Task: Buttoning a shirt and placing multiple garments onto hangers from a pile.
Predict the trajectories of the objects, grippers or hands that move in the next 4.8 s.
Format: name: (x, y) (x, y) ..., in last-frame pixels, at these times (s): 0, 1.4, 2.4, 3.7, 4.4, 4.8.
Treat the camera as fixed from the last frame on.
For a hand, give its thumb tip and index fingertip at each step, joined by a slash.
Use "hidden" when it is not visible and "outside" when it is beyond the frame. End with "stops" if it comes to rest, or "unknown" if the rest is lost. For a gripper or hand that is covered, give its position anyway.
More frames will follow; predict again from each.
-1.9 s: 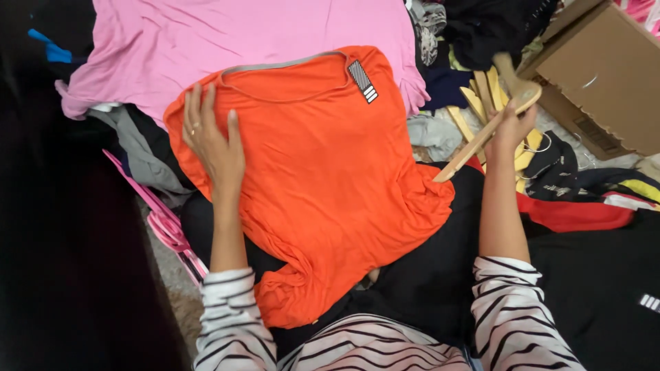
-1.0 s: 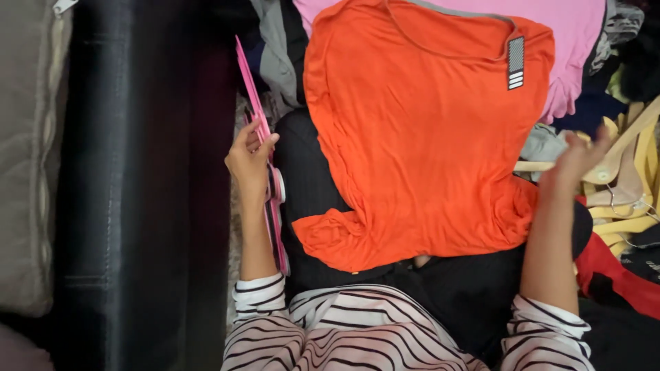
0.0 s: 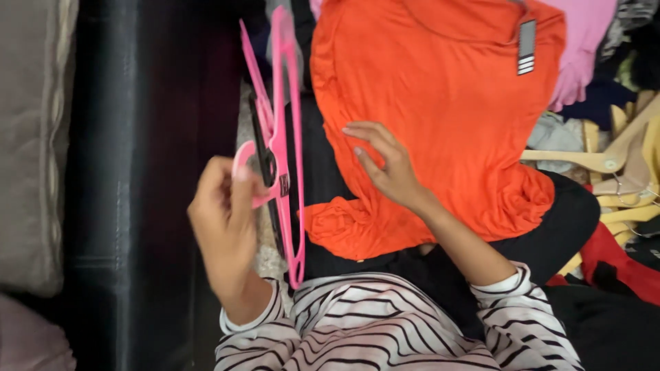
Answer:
orange shirt: (433, 118) (425, 126) (422, 98) (453, 124) (478, 135) (610, 136)
pink plastic hanger: (282, 160) (534, 21) outside (526, 12) (618, 36) outside
left hand: (242, 166)/(258, 183) outside outside (491, 13)/outside outside (512, 130)/(508, 66)
right hand: (356, 147)/(345, 133) (554, 30)/(564, 20) outside (540, 27)/(554, 31) outside outside

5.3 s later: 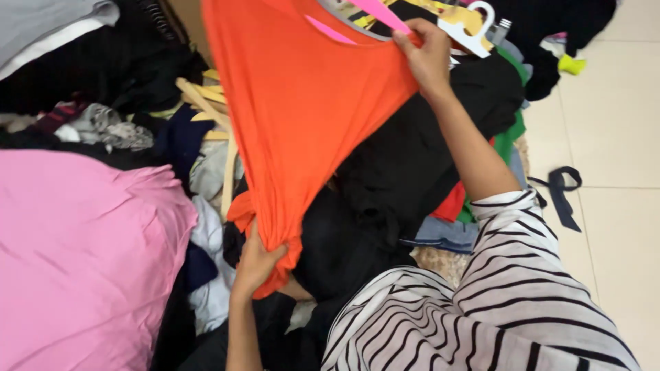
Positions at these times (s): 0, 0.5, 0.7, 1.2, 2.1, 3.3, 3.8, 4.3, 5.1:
orange shirt: (299, 118) (414, 134) (413, 140) (405, 146) (390, 139) stops
pink plastic hanger: (376, 12) (483, 4) (480, 24) (459, 40) hidden hidden hidden hidden hidden
pink long-sleeved shirt: (82, 258) (82, 258) (82, 258) (82, 258) (82, 258) (84, 339) (69, 338) (160, 332) (82, 328)
left hand: (285, 246)/(268, 212) (352, 193)/(348, 177) (337, 186)/(328, 173) (310, 191)/(309, 177) (132, 364)/outside outside outside outside outside
right hand: (397, 33)/(397, 31) (518, 40)/(521, 31) (518, 51)/(524, 43) (468, 77)/(470, 67) (168, 183)/(151, 169) (201, 178)/(206, 186) (155, 168)/(148, 184) (197, 107)/(196, 127) (192, 169)/(183, 145)

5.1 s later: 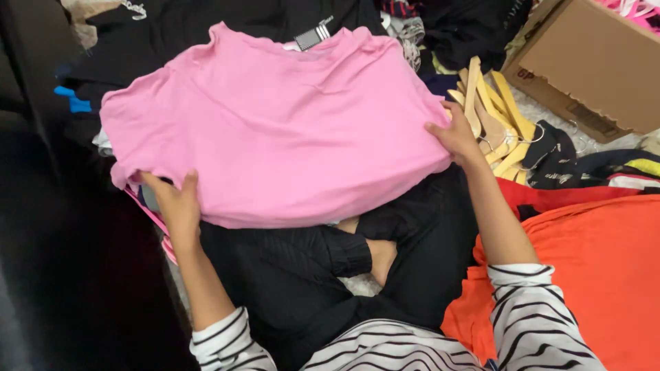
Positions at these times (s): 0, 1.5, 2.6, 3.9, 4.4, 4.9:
pink long-sleeved shirt: (289, 134) (312, 194) (315, 188) stops
bunch of pink hangers: (160, 229) (160, 229) (160, 229) (160, 229) (185, 246) (163, 244)
left hand: (191, 171)/(136, 167) (253, 134)/(234, 111) (273, 130)/(259, 109) (214, 225)/(166, 229) (190, 241)/(168, 235) (162, 270)/(144, 260)
right hand: (428, 123)/(440, 103) (319, 107)/(319, 92) (345, 142)/(333, 122) (443, 145)/(436, 140) (384, 150)/(377, 146) (356, 161)/(346, 159)

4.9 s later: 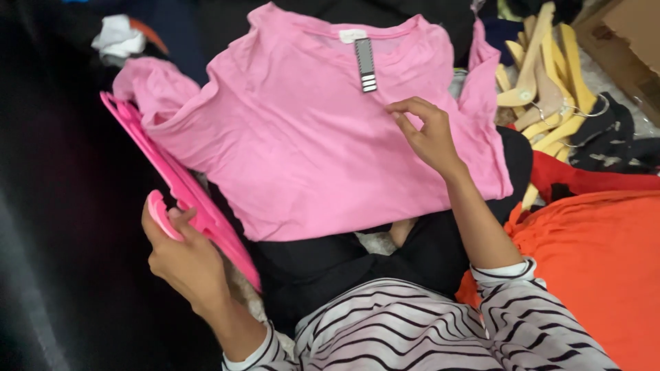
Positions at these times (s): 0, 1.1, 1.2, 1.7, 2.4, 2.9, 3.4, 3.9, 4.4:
pink long-sleeved shirt: (335, 144) (335, 144) (335, 144) (335, 144) (335, 144) (335, 144) (335, 144) (355, 154) (352, 154)
pink plastic hanger: (186, 196) (504, 109) (545, 106) (571, 146) (563, 148) (600, 158) (515, 82) (434, 57) (422, 28)
bunch of pink hangers: (177, 185) (527, 114) (565, 118) (582, 155) (587, 149) (588, 136) stops
left hand: (171, 211)/(151, 198) (389, 154)/(382, 114) (381, 148)/(381, 116) (337, 123)/(339, 105) (332, 116)/(336, 102) (322, 113)/(326, 96) (261, 38)/(250, 15) (257, 13)/(254, 19) (262, 9)/(260, 11)
right hand: (394, 116)/(384, 111) (541, 110)/(524, 115) (583, 114)/(568, 110) (608, 148)/(604, 154) (538, 165)/(567, 156) (570, 171)/(605, 158) (534, 112)/(531, 114) (461, 64)/(457, 73) (447, 30)/(449, 48)

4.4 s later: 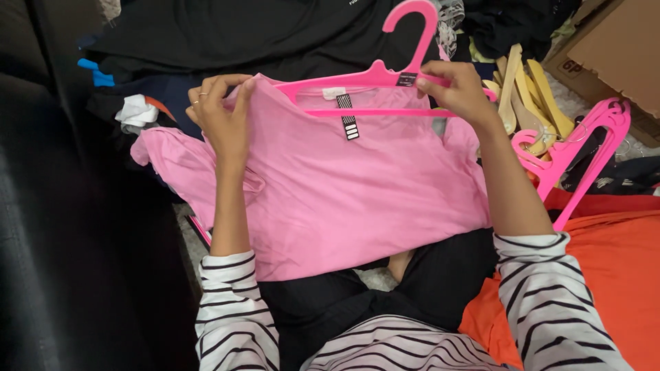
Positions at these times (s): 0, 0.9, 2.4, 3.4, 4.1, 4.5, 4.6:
pink long-sleeved shirt: (340, 191) (329, 190) (332, 189) (331, 183) stops
pink plastic hanger: (392, 79) (312, 88) (289, 85) (304, 90) (315, 85) (316, 75) (315, 75)
left hand: (253, 79)/(252, 80) (298, 94)/(279, 74) (268, 101)/(257, 98) (276, 101)/(268, 102) (286, 94)/(280, 97) (289, 94)/(278, 91) (288, 95)/(278, 92)
right hand: (413, 79)/(419, 93) (335, 81)/(335, 84) (390, 89)/(387, 85) (422, 73)/(406, 73) (415, 68)/(398, 49) (358, 126)/(355, 105) (357, 129)/(353, 103)

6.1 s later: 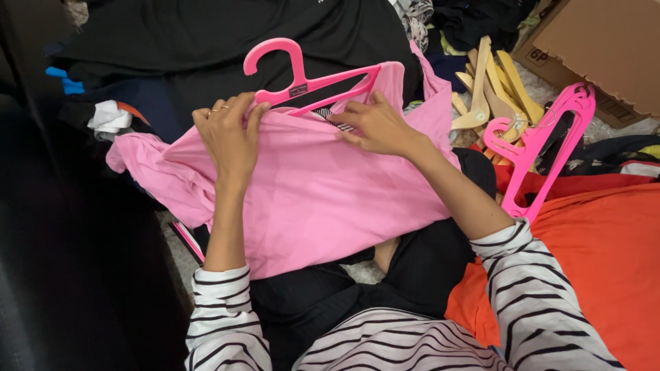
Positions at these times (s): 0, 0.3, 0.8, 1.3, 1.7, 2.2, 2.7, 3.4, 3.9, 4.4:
pink long-sleeved shirt: (315, 185) (315, 186) (313, 186) (326, 183) (324, 186) (327, 182) (361, 132) (390, 145) (394, 154) (396, 148)
pink plastic hanger: (296, 91) (298, 92) (289, 88) (313, 94) (344, 82) (349, 75) (451, 19) (489, 46) (469, 76) (438, 70)
left hand: (268, 104)/(259, 100) (270, 106)/(260, 102) (261, 102)/(251, 98) (284, 103)/(276, 102) (262, 110)/(245, 89) (232, 95)/(235, 100) (297, 126)/(253, 75) (309, 47)/(308, 28) (341, 75)/(342, 77) (318, 71)/(318, 80)
right hand: (336, 134)/(334, 121) (338, 149)/(342, 137) (360, 96)/(363, 87) (349, 88)/(346, 79) (360, 81)/(365, 77) (399, 77)/(395, 50) (518, 61)/(530, 79) (554, 86)/(554, 89) (540, 97)/(544, 87) (541, 108)/(549, 78)

